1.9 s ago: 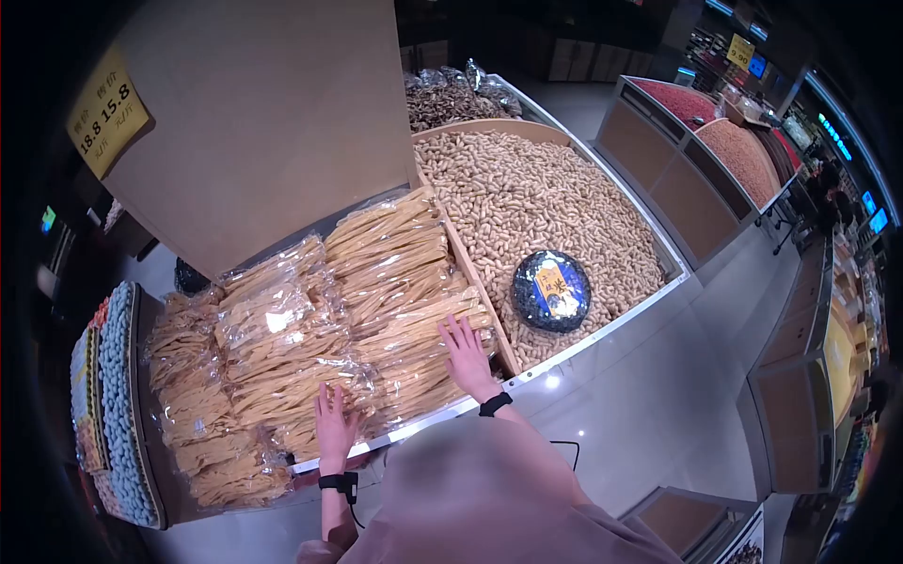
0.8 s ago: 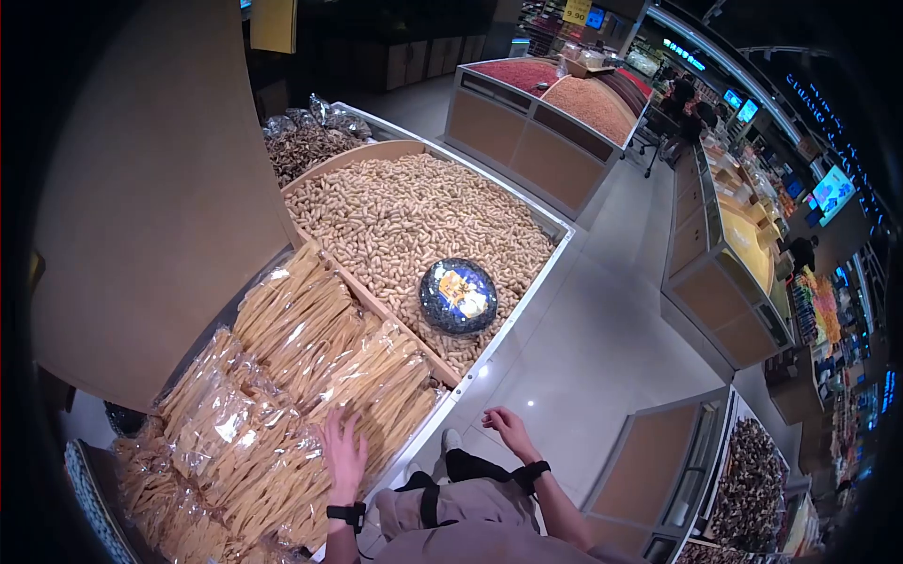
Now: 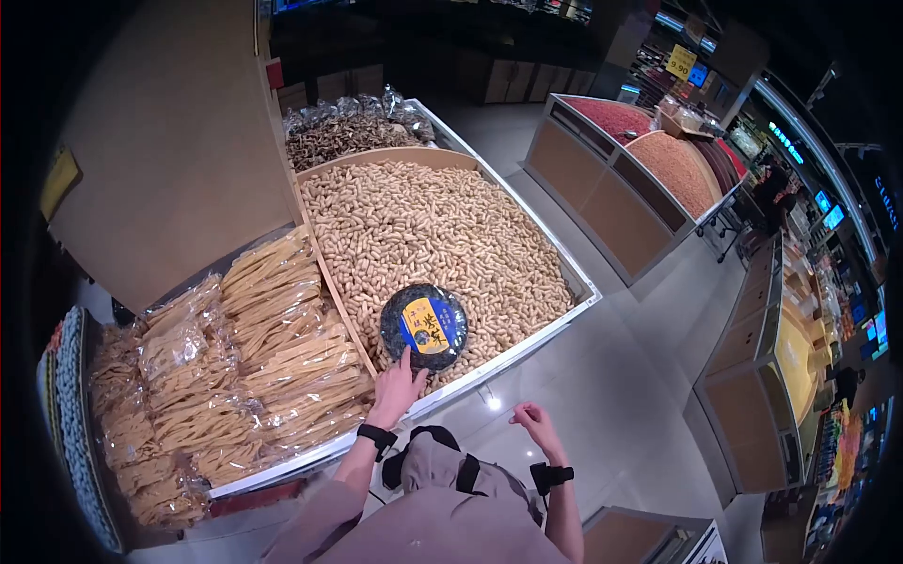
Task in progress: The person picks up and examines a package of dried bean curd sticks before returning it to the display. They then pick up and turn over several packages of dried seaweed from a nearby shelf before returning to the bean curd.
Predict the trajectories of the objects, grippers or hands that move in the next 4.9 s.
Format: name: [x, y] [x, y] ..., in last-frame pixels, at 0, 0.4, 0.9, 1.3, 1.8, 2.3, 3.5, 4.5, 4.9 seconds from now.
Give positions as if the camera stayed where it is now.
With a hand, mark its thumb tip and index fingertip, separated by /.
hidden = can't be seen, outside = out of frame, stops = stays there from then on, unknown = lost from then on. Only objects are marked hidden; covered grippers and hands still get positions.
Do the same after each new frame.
round seaweed pack with yellow and blue label: [423, 327] [424, 326] [422, 326] [422, 326] [421, 330] [425, 327] [458, 297] [603, 289] [650, 303]
left hand: [423, 374]/[406, 349] [429, 347]/[414, 344] [434, 328]/[430, 345] [413, 355]/[414, 372] [409, 347]/[388, 350] [409, 340]/[399, 344] [415, 315]/[403, 306] [579, 279]/[570, 277] [634, 289]/[620, 285]
right hand: [516, 409]/[513, 415] [512, 377]/[510, 384] [444, 339]/[458, 345] [416, 331]/[429, 335] [420, 339]/[431, 343] [451, 308]/[460, 300] [529, 279]/[513, 272] [649, 299]/[654, 290] [689, 311]/[690, 307]

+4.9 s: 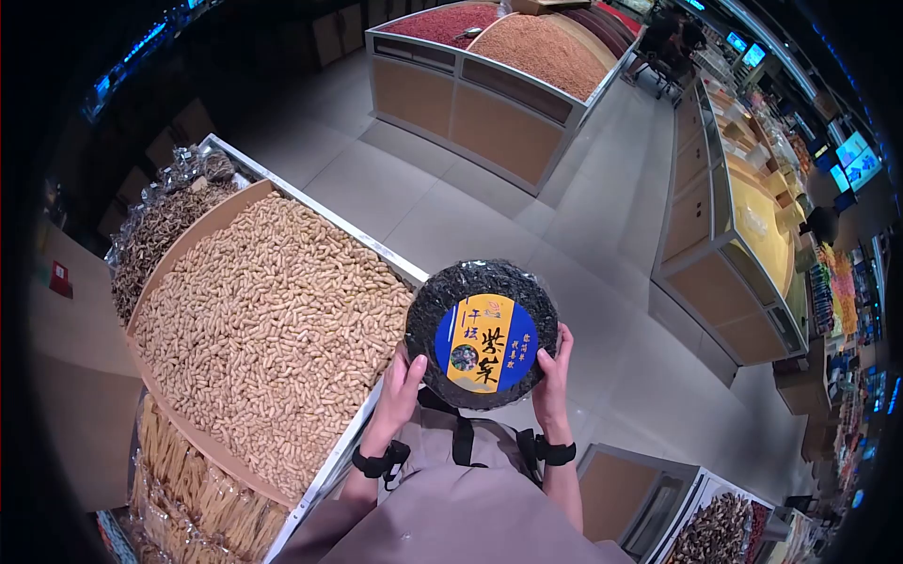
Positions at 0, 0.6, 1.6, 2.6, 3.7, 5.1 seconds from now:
round seaweed pack with yellow and blue label: [481, 334] [562, 262] [460, 136] [359, 119] [248, 111] [222, 73]
left hand: [421, 357]/[415, 336] [524, 271]/[509, 256] [457, 163]/[428, 167] [382, 131]/[353, 147] [250, 119]/[237, 137] [222, 79]/[212, 86]
right hand: [539, 351]/[554, 320] [605, 282]/[616, 270] [496, 122]/[493, 113] [373, 95]/[360, 97] [263, 92]/[264, 93] [234, 62]/[237, 61]

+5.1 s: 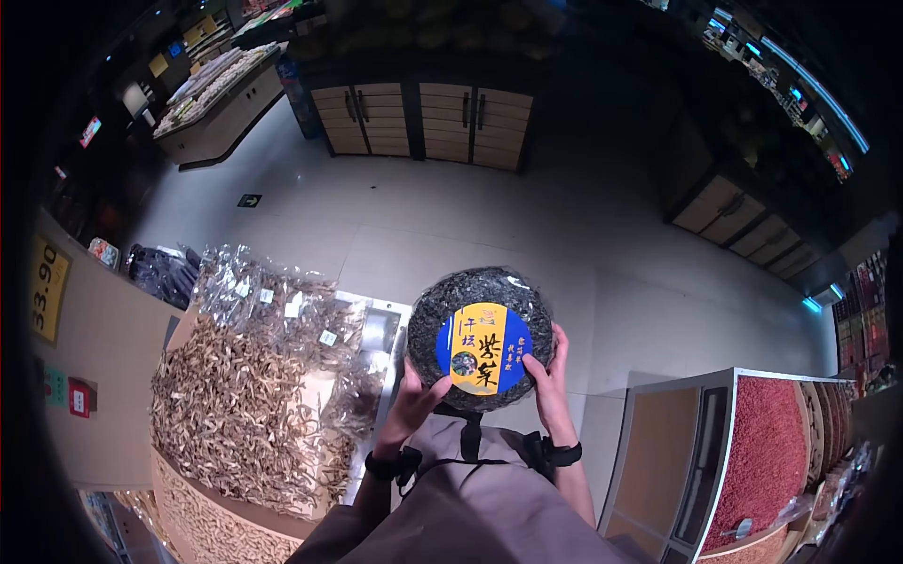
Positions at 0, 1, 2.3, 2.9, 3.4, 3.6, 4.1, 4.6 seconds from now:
round seaweed pack with yellow and blue label: [480, 338] [423, 176] [288, 163] [241, 184] [217, 154] [216, 152] [190, 164] [161, 190]
left hand: [450, 380]/[429, 342] [402, 203]/[386, 206] [281, 187]/[271, 209] [238, 200]/[233, 216] [215, 165]/[206, 185] [215, 156]/[202, 178] [190, 166]/[175, 187] unknown
right hand: [524, 356]/[550, 322] [460, 166]/[457, 145] [305, 132]/[302, 131] [254, 158]/[251, 159] [228, 133]/[224, 136] [227, 134]/[223, 137] [200, 146]/[201, 148] [167, 171]/[169, 170]

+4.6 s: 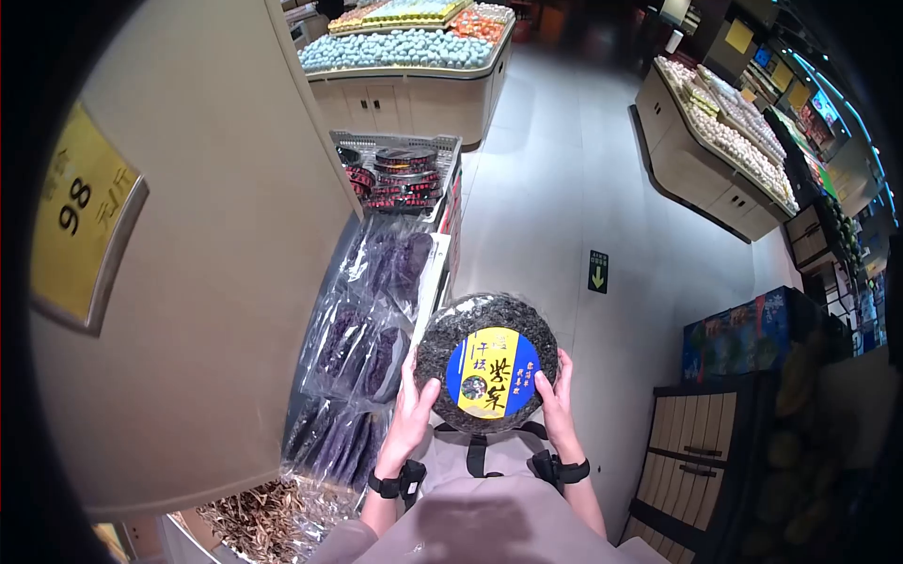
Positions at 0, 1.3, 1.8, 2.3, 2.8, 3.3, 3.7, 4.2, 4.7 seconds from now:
round seaweed pack with yellow and blue label: [487, 362] [547, 159] [542, 105] [502, 83] [466, 76] [471, 63] [433, 62] [373, 74] [353, 98]
right hand: [536, 374]/[555, 347] [579, 162]/[584, 159] [571, 104]/[578, 106] [531, 78]/[532, 81] [489, 62]/[481, 67] [486, 47]/[479, 51] [450, 46]/[444, 49] [386, 60]/[374, 62] [356, 86]/[335, 95]

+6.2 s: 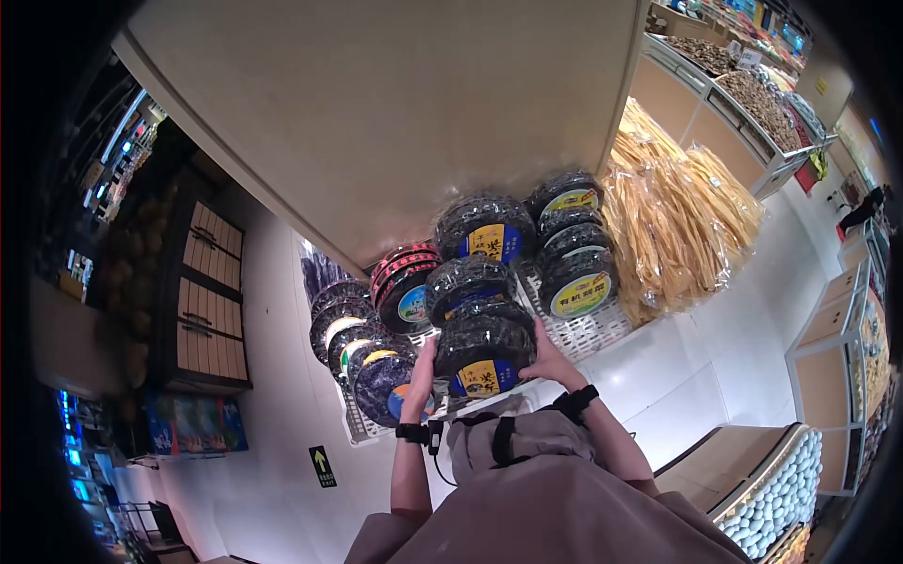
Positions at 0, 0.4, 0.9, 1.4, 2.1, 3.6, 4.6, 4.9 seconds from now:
round seaweed pack with blue picture label: [481, 310] [481, 310] [479, 294] [480, 300] [470, 317] [442, 338] [429, 343] [439, 341]
left hand: [426, 340]/[432, 334] [449, 345]/[428, 323] [441, 339]/[413, 306] [414, 359]/[377, 308] [399, 384]/[359, 336] [366, 428]/[333, 391] [426, 395]/[404, 380] [429, 387]/[409, 370]
right hand: [519, 376]/[535, 313] [510, 374]/[527, 312] [524, 328]/[545, 289] [565, 287]/[564, 266] [554, 343]/[553, 302] [514, 410]/[534, 322] [525, 354]/[520, 331] [525, 331]/[512, 334]

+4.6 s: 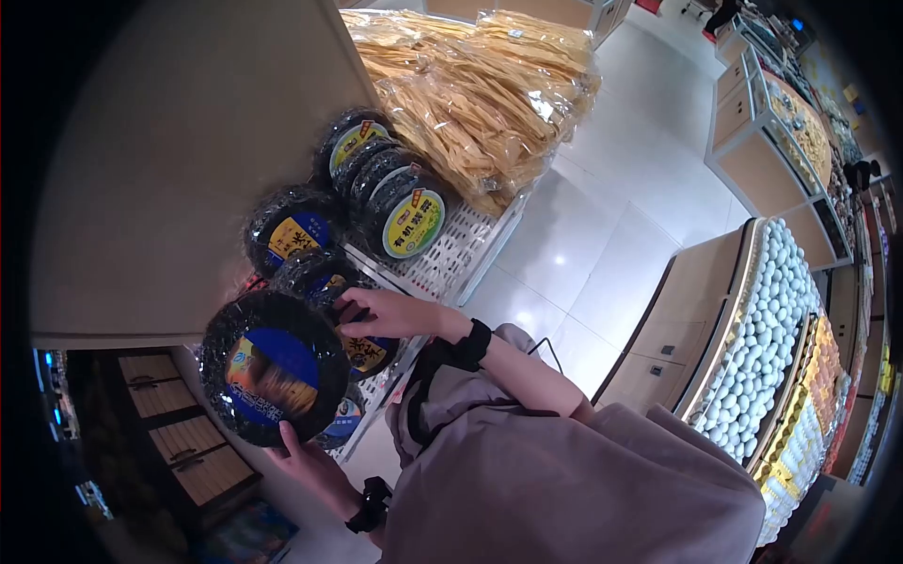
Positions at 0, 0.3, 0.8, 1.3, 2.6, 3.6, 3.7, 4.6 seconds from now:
round seaweed pack with blue picture label: [275, 368] [287, 359] [296, 349] [288, 352] [282, 364] [262, 407] [261, 411] [231, 391]
round seaweed pack with yellow-green label: [406, 219] [406, 219] [406, 219] [406, 219] [406, 241] [400, 291] [398, 296] [359, 338]
left hand: [279, 422]/[266, 416] [280, 413]/[268, 405] [284, 405]/[274, 395] [289, 401]/[272, 395] [289, 419]/[268, 410] [268, 482]/[256, 443] [267, 485]/[256, 446] [258, 445]/[265, 438]
right hand: [344, 330]/[336, 308] [334, 307]/[336, 314] [327, 296]/[329, 303] [329, 294]/[335, 302] [413, 228]/[415, 182] [405, 224]/[417, 169] [402, 240]/[401, 185] [432, 310]/[374, 340]

